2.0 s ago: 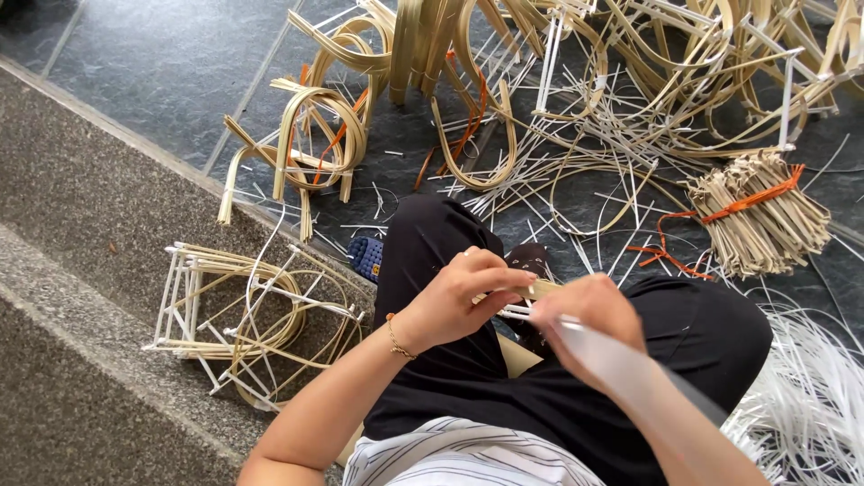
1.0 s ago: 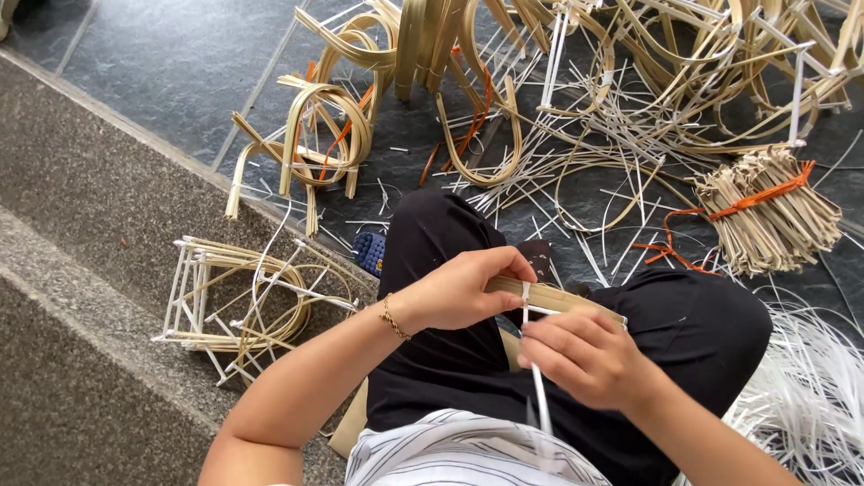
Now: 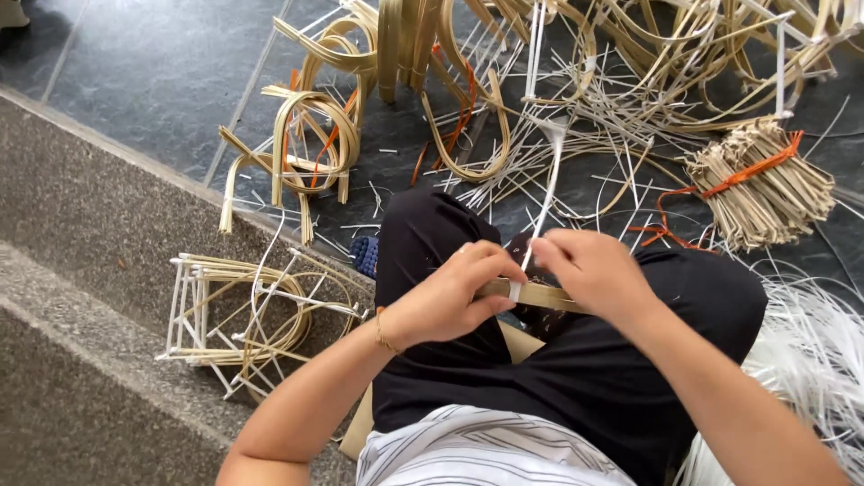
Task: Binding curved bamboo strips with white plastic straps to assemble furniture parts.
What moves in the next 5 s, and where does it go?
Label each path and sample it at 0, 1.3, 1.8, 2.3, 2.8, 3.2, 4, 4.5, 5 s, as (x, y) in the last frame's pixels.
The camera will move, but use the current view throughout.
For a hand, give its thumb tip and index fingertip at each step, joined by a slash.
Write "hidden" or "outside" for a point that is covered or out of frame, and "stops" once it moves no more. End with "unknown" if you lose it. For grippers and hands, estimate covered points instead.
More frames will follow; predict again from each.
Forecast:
U-shaped bamboo frame with white crossbars: (543, 296) (554, 300) (555, 307) (613, 280) (572, 241) (594, 253) (596, 249) (603, 251) (603, 249)
white plastic strap: (548, 203) (526, 312) (518, 231) (506, 281) (515, 284) (545, 264) (549, 265) (546, 263) (539, 260)
left hand: (508, 307)/(520, 283) (520, 304)/(525, 283) (513, 321)/(531, 286) (495, 262)/(510, 272) (503, 271)/(513, 285) (511, 275)/(521, 287) (519, 276)/(527, 288) stops
right hand: (530, 263)/(538, 276) (532, 334)/(523, 330) (526, 266)/(527, 283) (612, 259)/(603, 242) (566, 286)/(556, 281) (540, 272)/(545, 272) (537, 274)/(545, 269) (532, 275)/(539, 270) (527, 282)/(533, 277)

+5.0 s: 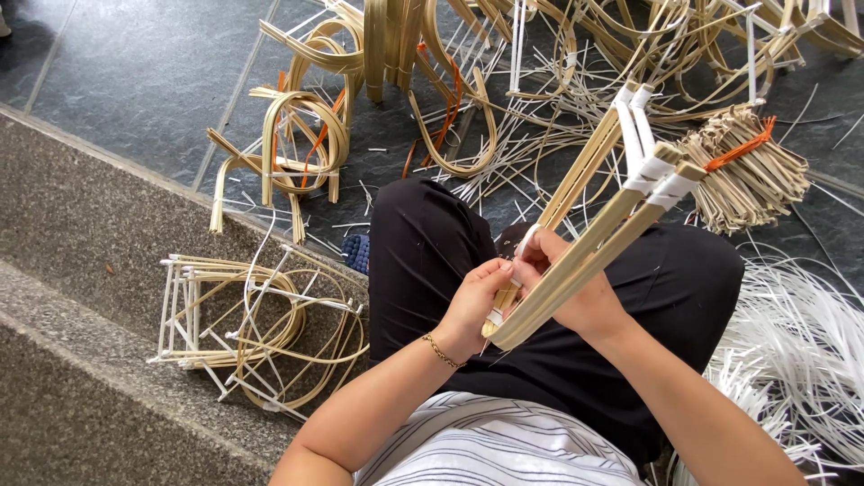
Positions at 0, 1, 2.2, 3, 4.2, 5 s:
U-shaped bamboo frame with white crossbars: (587, 229) (587, 230) (598, 234) (515, 192) (470, 176) (468, 228)
white plastic strap: (525, 243) (533, 249) (542, 244) (527, 329) (534, 345) (600, 404)
green-handled scissors: hidden hidden hidden hidden (600, 461) (615, 420)
left hand: (509, 263)/(517, 275) (507, 264)/(516, 273) (510, 252)/(517, 265) (512, 245)/(526, 253) (545, 261)/(544, 254) (578, 300)/(577, 299)
right hand: (514, 265)/(520, 259) (520, 271)/(532, 264) (522, 285)/(527, 279) (527, 321)/(523, 299) outside/(631, 463) (601, 452)/(641, 406)

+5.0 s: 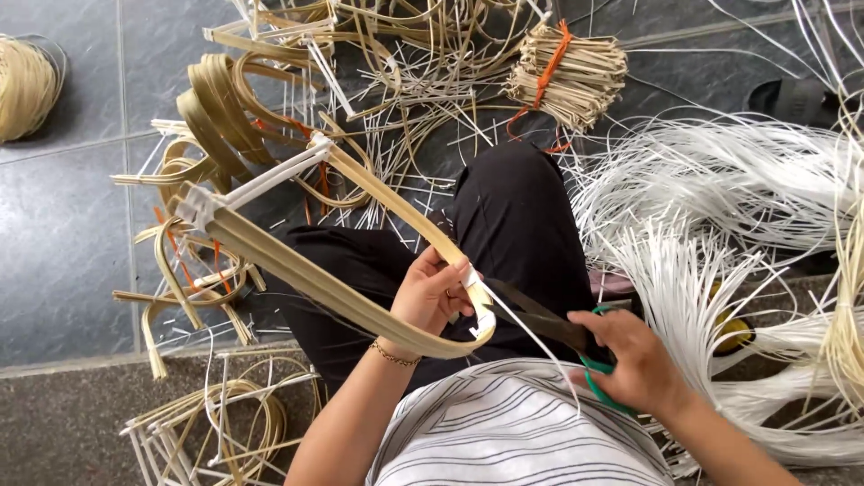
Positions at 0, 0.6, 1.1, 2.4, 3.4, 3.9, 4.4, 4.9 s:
U-shaped bamboo frame with white crossbars: (331, 257) (361, 176) (390, 218) (420, 243) (397, 274) (387, 276) (378, 275) (393, 271)
green-handled scissors: (567, 337) (612, 350) (600, 367) hidden hidden hidden hidden hidden
white plastic strap: hidden hidden hidden hidden (407, 187) (424, 245) (450, 312) (366, 211)
left hand: (462, 259)/(462, 258) (365, 251)/(365, 232) (359, 269)/(347, 267) (378, 269)/(380, 249) (374, 285)/(378, 294) (380, 291)/(375, 281) (372, 297)/(367, 267) (376, 298)/(369, 273)
right hand: (566, 374)/(575, 313) (621, 372)/(643, 345) (735, 285)/(736, 297) unknown

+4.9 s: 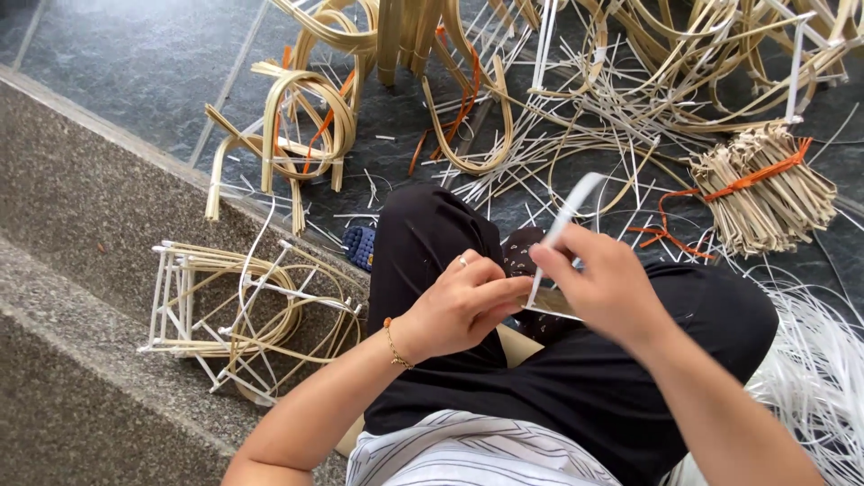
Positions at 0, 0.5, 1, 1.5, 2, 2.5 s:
U-shaped bamboo frame with white crossbars: (551, 301) (528, 294) (538, 268) (525, 296) (561, 305) (553, 288)
white plastic strap: (560, 227) (518, 292) (524, 279) (564, 308) (615, 190) (518, 301)
left hand: (513, 310)/(529, 287) (512, 305)/(512, 283) (520, 278)/(520, 266) (508, 311)/(519, 290) (501, 312)/(518, 291) (513, 289)/(520, 268)
right hand: (542, 257)/(546, 261) (537, 284)/(543, 299) (525, 292)/(524, 294) (536, 274)/(534, 279) (618, 182)/(613, 191) (522, 321)/(516, 317)

